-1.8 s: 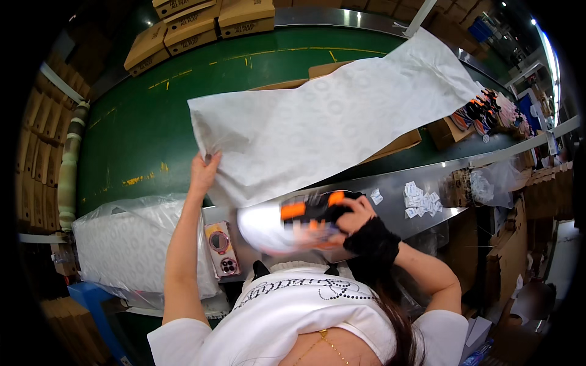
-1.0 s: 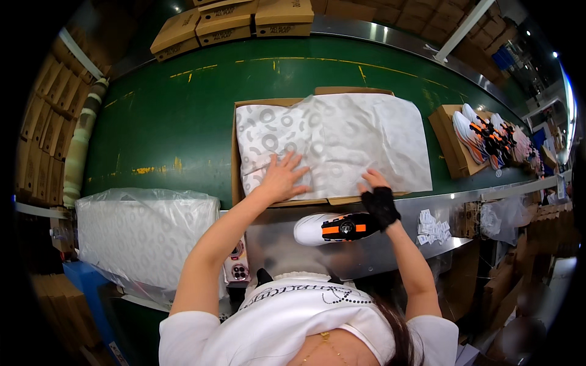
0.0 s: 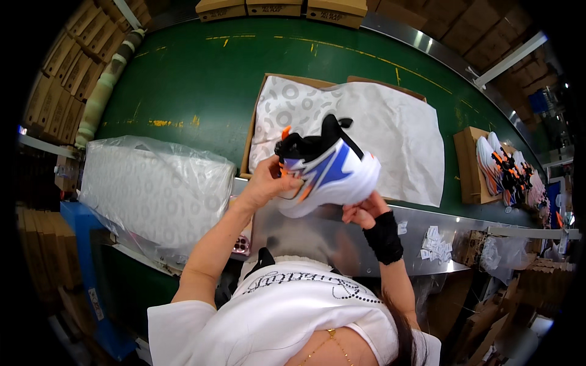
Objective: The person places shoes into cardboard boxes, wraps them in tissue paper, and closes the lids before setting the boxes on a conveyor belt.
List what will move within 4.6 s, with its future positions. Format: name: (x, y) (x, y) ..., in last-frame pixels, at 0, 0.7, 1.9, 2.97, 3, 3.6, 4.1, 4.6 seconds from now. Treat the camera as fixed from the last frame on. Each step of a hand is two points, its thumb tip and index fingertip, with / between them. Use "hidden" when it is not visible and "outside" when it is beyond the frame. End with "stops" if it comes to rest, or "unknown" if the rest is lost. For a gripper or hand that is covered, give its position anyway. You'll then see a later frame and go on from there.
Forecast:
brown cardboard shoebox: (330, 137) (326, 127) (283, 126) hidden hidden hidden hidden hidden
white, orange and blue sneaker: (325, 169) (332, 129) hidden hidden hidden hidden hidden hidden
small white desiccant packet: (401, 226) (401, 226) (401, 226) (401, 226) (398, 226) (353, 228) (313, 229) (300, 228)
brown cardboard shoebox: (472, 167) (472, 167) (472, 167) (472, 167) (472, 167) (472, 167) (446, 170) (376, 144)
white, orange and blue sneaker: (489, 166) (489, 166) (489, 166) (489, 166) (489, 166) (489, 166) (489, 166) (423, 143)
white, orange and blue sneaker: (501, 160) (501, 160) (501, 160) (501, 160) (501, 160) (501, 160) (501, 160) (454, 144)
left hand: (297, 181)/(296, 161) (269, 126)/(280, 127) (208, 134)/(240, 137) (163, 218)/(170, 212) (172, 208)/(179, 202) (351, 210)/(349, 213) (319, 216)/(322, 218) (310, 219)/(312, 217)
right hand: (355, 212)/(354, 186) (354, 185)/(368, 166) (370, 156)/(389, 132) (374, 213)/(376, 206) (382, 216)/(384, 210) (411, 208)/(418, 202) (418, 179)/(415, 183) (433, 173)/(440, 167)

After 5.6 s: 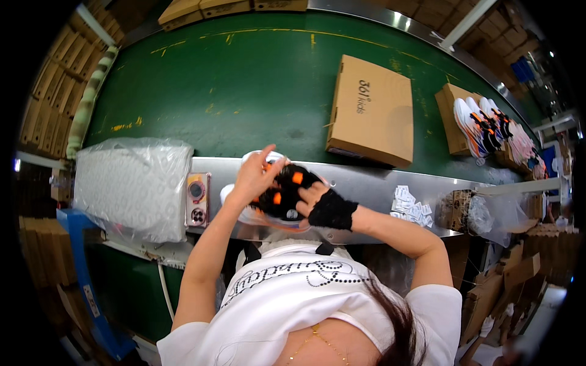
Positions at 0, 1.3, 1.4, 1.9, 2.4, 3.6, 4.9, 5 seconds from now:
white, orange and blue sneaker: (279, 174) (292, 184) stops
white patterned tissue sheet: hidden (128, 186) (128, 186) (134, 190) (212, 111) (326, 107) (297, 95) (290, 93)
left hand: (283, 163)/(277, 156) (165, 175)/(155, 171) (161, 193)/(150, 193) (119, 193)/(124, 196) (298, 91)/(301, 94) (239, 126)/(241, 126) (283, 138)/(279, 121) (285, 161)/(287, 138)
right hand: (304, 223)/(308, 208) (354, 194)/(364, 180) (357, 193)/(366, 179) (366, 188)/(375, 175) (297, 123)/(304, 110) (300, 227)/(300, 218) (377, 171)/(382, 169) (359, 189)/(355, 189)

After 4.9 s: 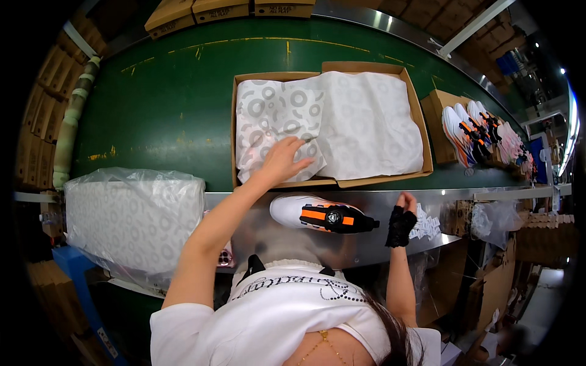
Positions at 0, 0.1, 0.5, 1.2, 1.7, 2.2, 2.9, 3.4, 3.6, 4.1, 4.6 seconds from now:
brown cardboard shoebox: (330, 126) (330, 126) (330, 126) (330, 126) (275, 128) (283, 143) (297, 141) (285, 152) (281, 162) (123, 271) hidden
white, orange and blue sneaker: (322, 215) (325, 215) (318, 197) (302, 137) hidden hidden hidden hidden hidden hidden hidden
white, orange and blue sneaker: (457, 135) (457, 135) (457, 135) (457, 135) (457, 135) (457, 135) (457, 135) (457, 135) (457, 135) (457, 135) (444, 130)
white, orange and blue sneaker: (470, 130) (470, 130) (470, 130) (470, 130) (470, 130) (470, 130) (470, 130) (470, 130) (470, 130) (470, 130) (461, 120)
left hand: (309, 168)/(302, 148) (318, 195)/(314, 169) (300, 219)/(299, 183) (298, 127)/(303, 138) (237, 154)/(235, 151) (217, 127)/(245, 139) (210, 104)/(243, 132) (203, 116)/(235, 143) (194, 148)/(222, 149) (134, 293)/(142, 273) (159, 307)/(160, 295)
right hand: (399, 196)/(403, 194) (380, 212)/(374, 210) (369, 215)/(358, 180) (351, 185)/(345, 183) (330, 178)/(310, 161) (350, 145)/(346, 101) (314, 158)/(347, 117) (311, 163)/(340, 126) (333, 177)/(358, 153) (354, 210)/(365, 195) (444, 149)/(451, 137)

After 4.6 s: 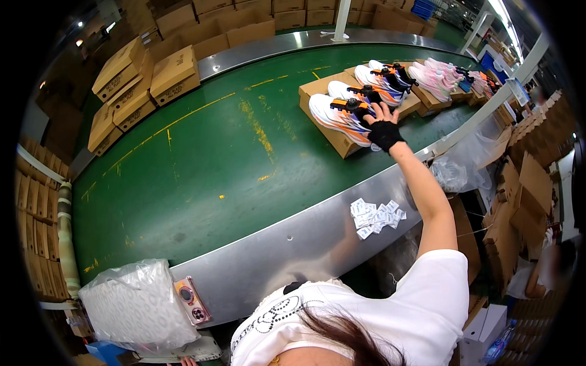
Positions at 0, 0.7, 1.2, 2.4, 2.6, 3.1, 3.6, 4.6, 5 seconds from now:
brown cardboard shoebox: (334, 119) (334, 119) (334, 119) (307, 148) (321, 127) (284, 150) (267, 172) stops
white, orange and blue sneaker: (343, 119) (320, 200) (291, 254) (290, 268) stops
white, orange and blue sneaker: (359, 97) (322, 168) (288, 218) (282, 238) stops
white patterned tissue sheet: hidden hidden hidden hidden hidden hidden hidden (144, 296) (129, 272)
left hand: (166, 355)/(168, 348) (299, 189)/(286, 170) (277, 204)/(268, 196) (300, 194)/(290, 168) (251, 206)/(234, 185) (268, 221)/(258, 213) (208, 266)/(201, 259) (160, 294)/(155, 293) (111, 271)/(116, 269)
right hand: (365, 134)/(367, 119) (347, 204)/(355, 180) (317, 259)/(316, 239) (351, 153)/(351, 140) (391, 135)/(387, 124) (381, 217)/(384, 214) (373, 221)/(375, 217) (254, 221)/(248, 209) (230, 255)/(215, 232)

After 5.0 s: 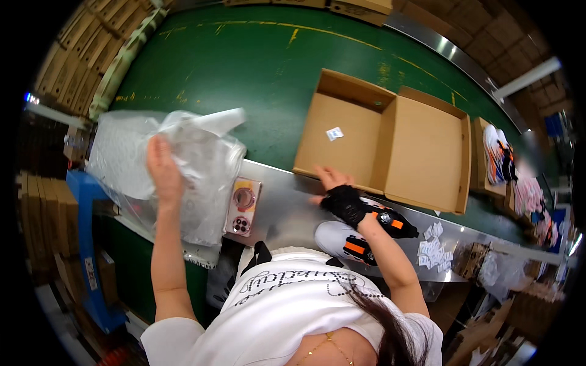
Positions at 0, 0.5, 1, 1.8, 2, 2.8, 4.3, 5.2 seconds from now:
brown cardboard shoebox: (385, 142) (385, 142) (385, 142) (385, 142) (385, 142) (385, 142) (323, 117) (330, 121)
white, orange and blue sneaker: (350, 243) (350, 243) (350, 243) (383, 119) (327, 124) hidden hidden hidden
white, orange and blue sneaker: (386, 221) (386, 221) (386, 221) (386, 221) (386, 221) (367, 217) hidden hidden
white patterned tissue sheet: (188, 151) (389, 126) (404, 157) (380, 129) (386, 120) (369, 125) hidden hidden
left hand: (162, 137)/(170, 137) (342, 144)/(339, 122) (258, 120)/(254, 124) (261, 82)/(259, 84) (290, 67)/(297, 70) (342, 173)/(336, 156) (274, 111)/(283, 117) (287, 96)/(291, 108)
right hand: (316, 198)/(319, 167) (443, 157)/(442, 158) (453, 226)/(460, 227) (393, 149)/(391, 148) (342, 140)/(349, 137) (408, 233)/(406, 226) (361, 173)/(353, 150) (378, 163)/(366, 131)

